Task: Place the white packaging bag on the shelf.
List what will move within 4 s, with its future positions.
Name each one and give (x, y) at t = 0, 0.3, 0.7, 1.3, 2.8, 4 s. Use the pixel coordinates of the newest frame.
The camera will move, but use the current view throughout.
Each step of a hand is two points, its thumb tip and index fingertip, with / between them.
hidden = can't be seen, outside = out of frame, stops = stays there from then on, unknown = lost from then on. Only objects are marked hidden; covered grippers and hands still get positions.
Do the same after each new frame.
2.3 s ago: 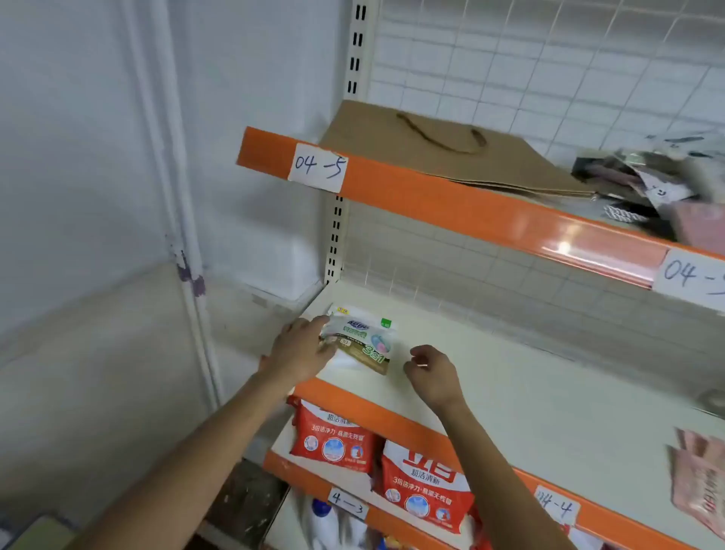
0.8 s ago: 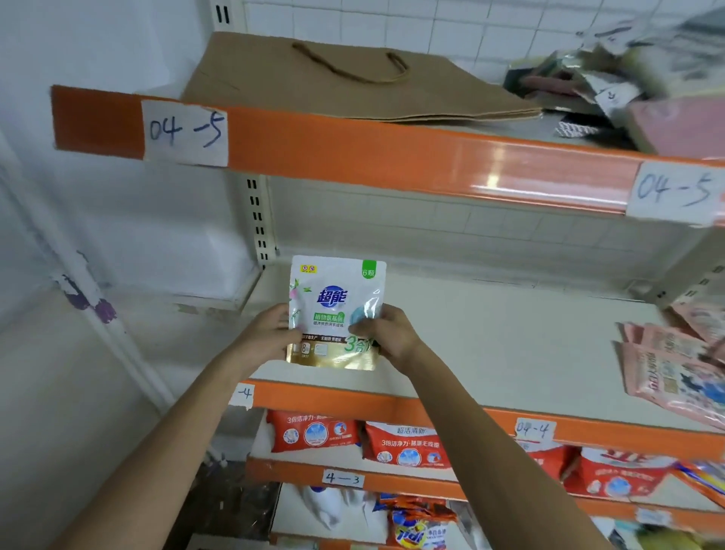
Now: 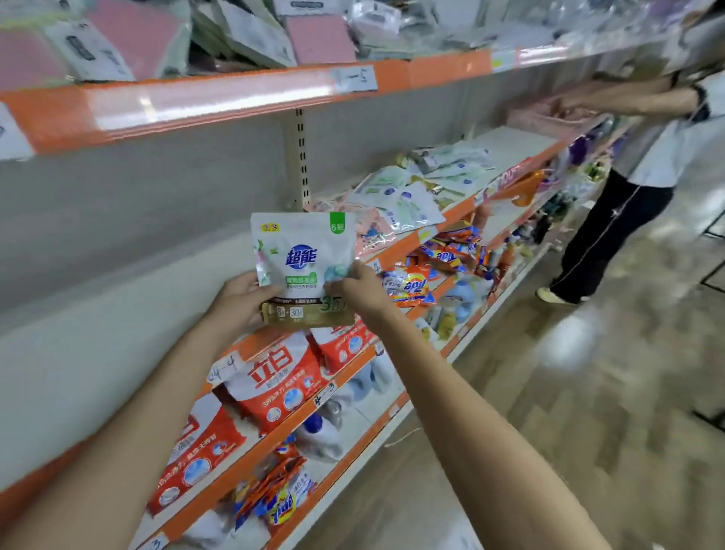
white detergent pouch: (304, 269) (456, 270) (587, 280) (654, 210) (634, 130) (542, 116)
left hand: (284, 289)/(285, 278) (425, 281)/(424, 275) (543, 291)/(547, 288) (616, 223)/(620, 218) (614, 139)/(614, 134) (532, 132)/(526, 126)
right hand: (329, 291)/(328, 280) (465, 292)/(467, 277) (592, 307)/(592, 287) (662, 238)/(663, 227) (632, 144)/(629, 140) (539, 126)/(536, 119)

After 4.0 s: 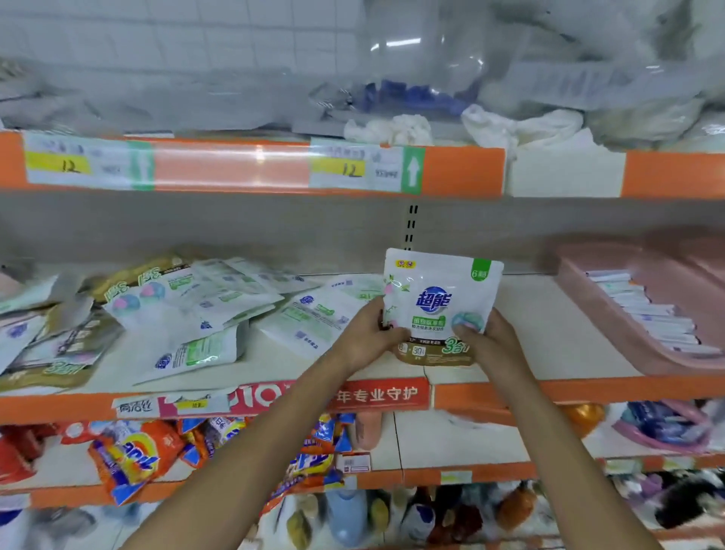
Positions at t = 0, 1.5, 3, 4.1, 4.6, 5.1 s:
white detergent pouch: (437, 307) (414, 264) (409, 247) stops
white detergent pouch: (357, 293) (357, 293) (346, 317) (411, 295) stops
white detergent pouch: (308, 322) (308, 322) (308, 322) (308, 322) (308, 322) (294, 302)
left hand: (408, 332)/(406, 309) (334, 344)/(339, 327) (272, 341)/(286, 329) (313, 347)/(313, 327) (324, 345)/(306, 321) (298, 319)/(285, 327)
right hand: (456, 325)/(453, 304) (427, 282)/(431, 276) (346, 333)/(355, 325) (441, 285)/(437, 291) (429, 309)/(439, 300) (425, 344)/(449, 331)

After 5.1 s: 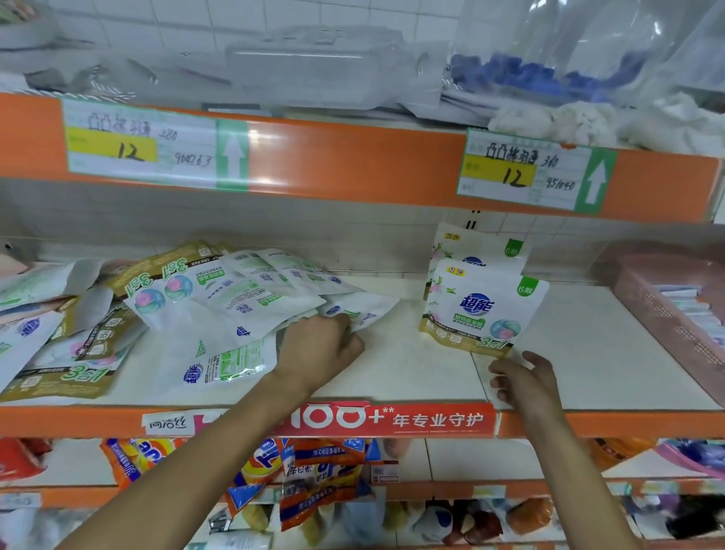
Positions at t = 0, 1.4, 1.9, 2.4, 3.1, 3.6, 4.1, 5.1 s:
white detergent pouch: (351, 313) (373, 270) stops
white detergent pouch: hidden hidden hidden (290, 278) (318, 310) (376, 336) (431, 340) (437, 341)
left hand: (352, 332)/(337, 339) (279, 314)/(291, 304) (289, 255)/(282, 254) (282, 261)/(263, 250) (281, 285)/(294, 287) (258, 285)/(269, 293) (217, 294)/(227, 297) (255, 284)/(275, 266)
right hand: (492, 365)/(516, 350) (380, 300)/(387, 312) (369, 347)/(386, 343) (366, 364)/(372, 364) (339, 337)/(358, 304) (400, 354)/(399, 358) (450, 370)/(447, 365) (347, 368)/(340, 353)

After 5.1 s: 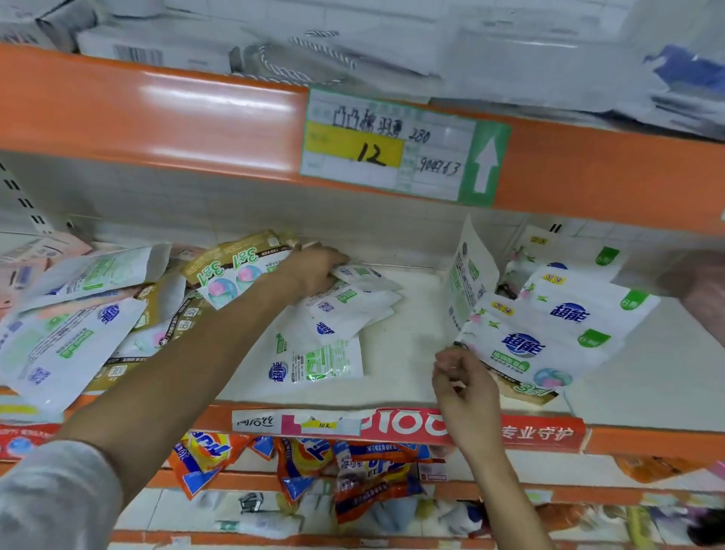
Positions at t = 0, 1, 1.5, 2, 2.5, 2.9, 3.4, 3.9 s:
white detergent pouch: (346, 278) (394, 280) (486, 331) (467, 340) (452, 332) (449, 324) stops
white detergent pouch: (346, 304) (361, 307) (372, 309) (349, 296) (321, 272) (285, 288) (318, 335) (395, 337)
left hand: (328, 278)/(346, 261) (347, 263)/(353, 270) (390, 298)/(390, 279) (346, 320)/(342, 306) (284, 266)/(289, 267) (240, 244)/(256, 243) (270, 269)/(285, 269) (331, 292)/(341, 257)
right hand: (438, 374)/(434, 360) (418, 352)/(446, 319) (482, 370)/(490, 406) (475, 370)/(470, 385) (455, 365)/(453, 365) (462, 410)/(465, 403) (330, 370)/(347, 333) (406, 374)/(410, 367)

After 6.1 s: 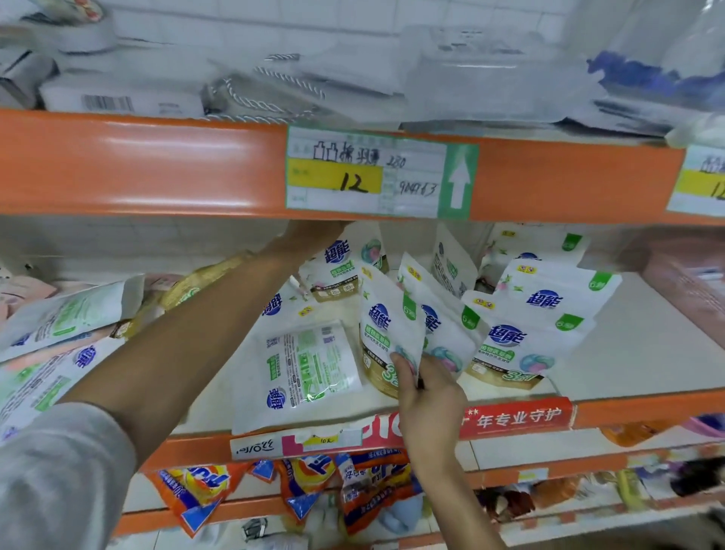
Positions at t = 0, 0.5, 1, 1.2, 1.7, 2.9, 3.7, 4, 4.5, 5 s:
white detergent pouch: (297, 367) (297, 367) (297, 367) (297, 367) (302, 364) (315, 347) (309, 354) stops
white detergent pouch: (210, 317) (210, 317) (210, 317) (210, 317) (210, 317) (210, 317) (210, 317) (210, 317) (210, 317) (181, 302)
white and gold detergent pouch: hidden hidden hidden hidden hidden hidden (151, 366) (151, 366) (133, 372) (113, 380)
right hand: (397, 360)/(402, 366) (398, 368)/(398, 366) (415, 394)/(419, 389) (374, 422)/(375, 414) (302, 414)/(293, 381) (322, 382)/(330, 376) (311, 451)/(309, 459) (250, 440)/(248, 416) (208, 405)/(204, 373) (189, 364)/(188, 327)

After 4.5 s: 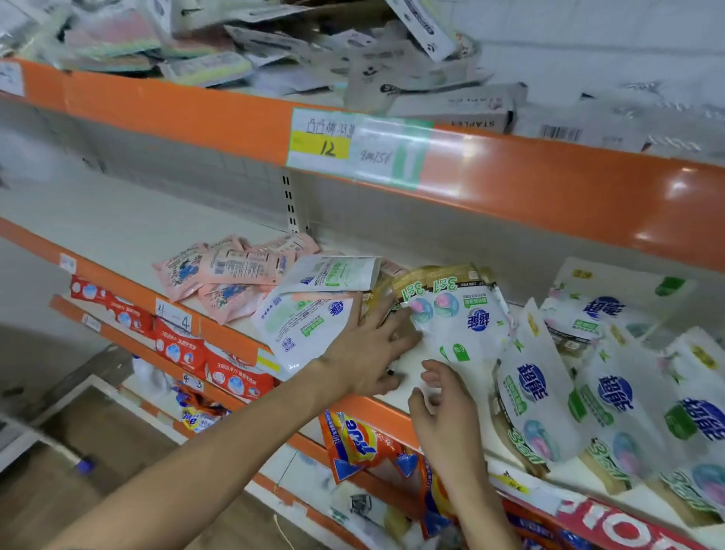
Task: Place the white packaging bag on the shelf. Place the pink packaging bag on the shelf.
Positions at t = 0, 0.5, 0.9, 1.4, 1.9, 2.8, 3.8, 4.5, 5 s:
white detergent pouch: (455, 318) (435, 296) (436, 298) (447, 306) (394, 304) (397, 331) (440, 335) (461, 349) (467, 352)
white detergent pouch: (439, 277) (439, 277) (439, 277) (439, 277) (397, 287) (445, 313) (476, 285) (485, 290) (485, 290)
pink packaging bag: hidden hidden (372, 266) (372, 266) (372, 266) (372, 266) (372, 266) (377, 273) (389, 265)
white and gold detergent pouch: (374, 336) (361, 336) (323, 312) (287, 297) (235, 259) stops
left hand: (399, 377)/(412, 334) (383, 370)/(386, 341) (343, 353)/(346, 330) (311, 338)/(313, 319) (342, 288)/(361, 280) (401, 299)/(420, 291) (450, 304)/(453, 296) (406, 314)/(421, 280) (395, 267)/(397, 269)
right hand: (418, 391)/(421, 361) (409, 347)/(415, 315) (401, 325)/(438, 305) (426, 337)/(461, 317) (411, 359)/(407, 337) (388, 339)/(399, 331) (445, 376)/(462, 354) (455, 394)/(456, 415) (449, 414)/(479, 413)

